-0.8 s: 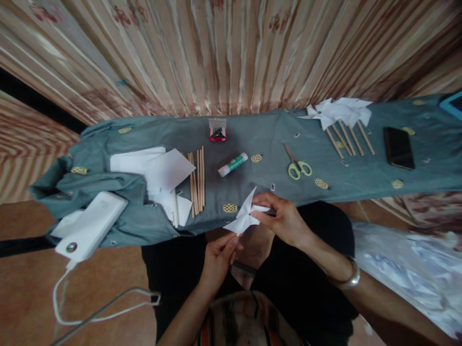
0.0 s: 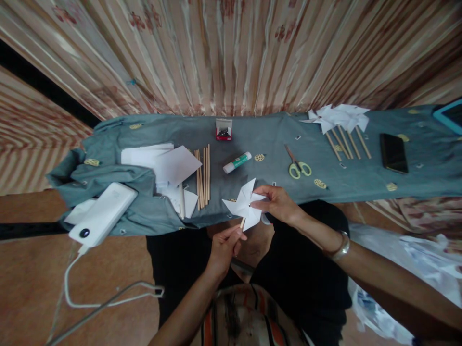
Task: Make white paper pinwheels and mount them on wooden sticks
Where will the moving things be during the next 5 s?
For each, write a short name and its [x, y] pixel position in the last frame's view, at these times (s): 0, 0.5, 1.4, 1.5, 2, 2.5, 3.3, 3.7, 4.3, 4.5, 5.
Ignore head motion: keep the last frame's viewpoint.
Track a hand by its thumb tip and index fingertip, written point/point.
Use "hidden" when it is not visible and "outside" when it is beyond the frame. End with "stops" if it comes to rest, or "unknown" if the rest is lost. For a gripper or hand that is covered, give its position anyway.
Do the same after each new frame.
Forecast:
left hand: [244, 228]/[246, 234] [247, 222]/[247, 219] [250, 222]/[251, 220] [250, 222]/[251, 220] [250, 223]/[252, 222] [251, 225]/[252, 221] [243, 219]/[247, 220] [248, 222]/[251, 220] stops
right hand: [250, 205]/[251, 199] [248, 201]/[250, 193] [251, 197]/[249, 193] [251, 197]/[249, 192] [253, 194]/[249, 192] [252, 197]/[249, 192] stops

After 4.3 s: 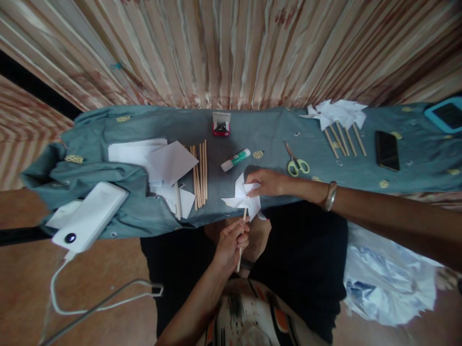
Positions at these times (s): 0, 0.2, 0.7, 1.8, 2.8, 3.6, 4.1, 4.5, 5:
white paper pinwheel: [245, 196] [245, 196] [245, 196] [245, 197] [244, 196] [247, 172] [257, 155] [248, 140] [254, 148]
wooden stick: [242, 234] [242, 233] [242, 234] [241, 232] [241, 233] [246, 215] [255, 199] [248, 182] [248, 184]
left hand: [248, 224]/[250, 220] [250, 224]/[249, 220] [249, 224]/[250, 221] [245, 222]/[249, 220] [247, 224]/[250, 220] [253, 207]/[252, 200] [262, 196]/[255, 186] [255, 183]/[248, 177] [254, 186]/[248, 181]
right hand: [249, 197]/[248, 192] [248, 196]/[247, 192] [249, 197]/[251, 190] [248, 196]/[249, 192] [248, 196]/[249, 193] [270, 213]/[267, 214] [249, 213]/[248, 217] [248, 194]/[246, 198] [280, 148]/[272, 151]

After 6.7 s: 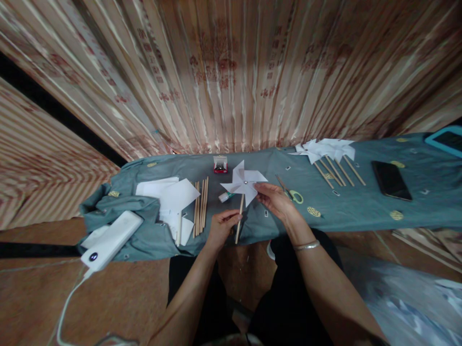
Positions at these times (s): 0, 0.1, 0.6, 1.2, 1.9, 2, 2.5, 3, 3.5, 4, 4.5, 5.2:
right hand: [253, 186]/[254, 187] [253, 187]/[254, 188] [253, 192]/[254, 201] [262, 180]/[263, 181] [258, 180]/[255, 173] [258, 180]/[255, 173] [253, 184]/[252, 174] [262, 174]/[258, 173] [257, 183]/[257, 183] [250, 191]/[249, 188] [260, 183]/[258, 183] [253, 188]/[254, 186]

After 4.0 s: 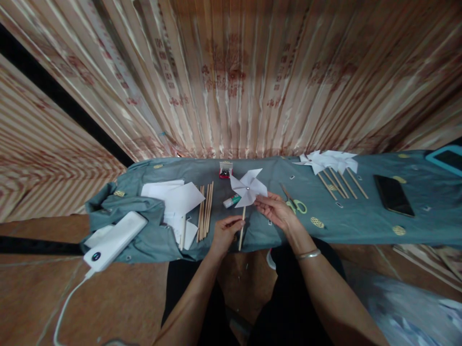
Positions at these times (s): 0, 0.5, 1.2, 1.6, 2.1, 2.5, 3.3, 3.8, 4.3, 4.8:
right hand: [257, 199]/[255, 195] [267, 191]/[264, 191] [260, 195]/[260, 193] [256, 199]/[256, 197] [269, 193]/[268, 201] [260, 191]/[259, 192] [251, 200]/[251, 201] [267, 187]/[266, 188] [261, 190]/[261, 194] [259, 193]/[259, 195]

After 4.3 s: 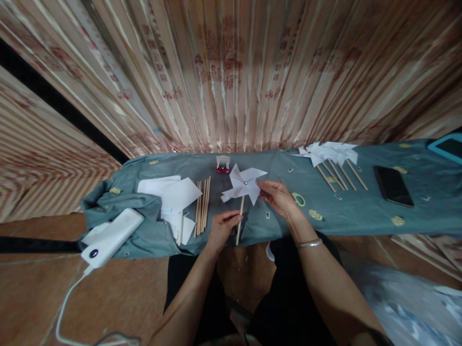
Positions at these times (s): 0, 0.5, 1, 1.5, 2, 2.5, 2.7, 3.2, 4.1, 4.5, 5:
white paper pinwheel: [245, 183] [243, 182] [243, 182] [243, 182] [253, 187] [252, 186] [253, 187] [253, 187] [247, 184] stops
right hand: [257, 184]/[258, 187] [256, 186]/[256, 189] [251, 189]/[253, 193] [251, 189]/[251, 191] [264, 179]/[260, 179] [262, 182]/[259, 181] [261, 184]/[258, 182] [260, 185]/[257, 180] [257, 186]/[256, 186] [254, 192]/[253, 192] [258, 188]/[257, 189]

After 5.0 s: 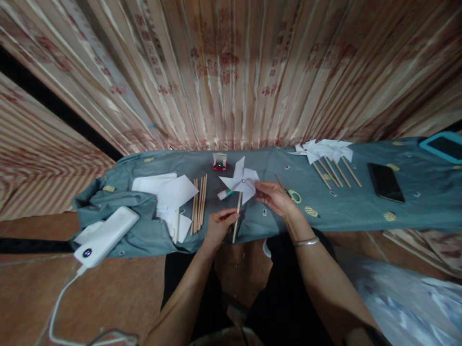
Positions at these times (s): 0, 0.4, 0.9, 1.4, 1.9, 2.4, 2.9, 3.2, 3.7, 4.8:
right hand: [255, 185]/[254, 186] [249, 195]/[245, 201] [255, 186]/[253, 184] [253, 186]/[253, 186] [245, 192]/[245, 196] [263, 179]/[262, 180] [252, 186]/[252, 187] [248, 188]/[249, 190] [245, 191]/[243, 198] [252, 186]/[253, 188]

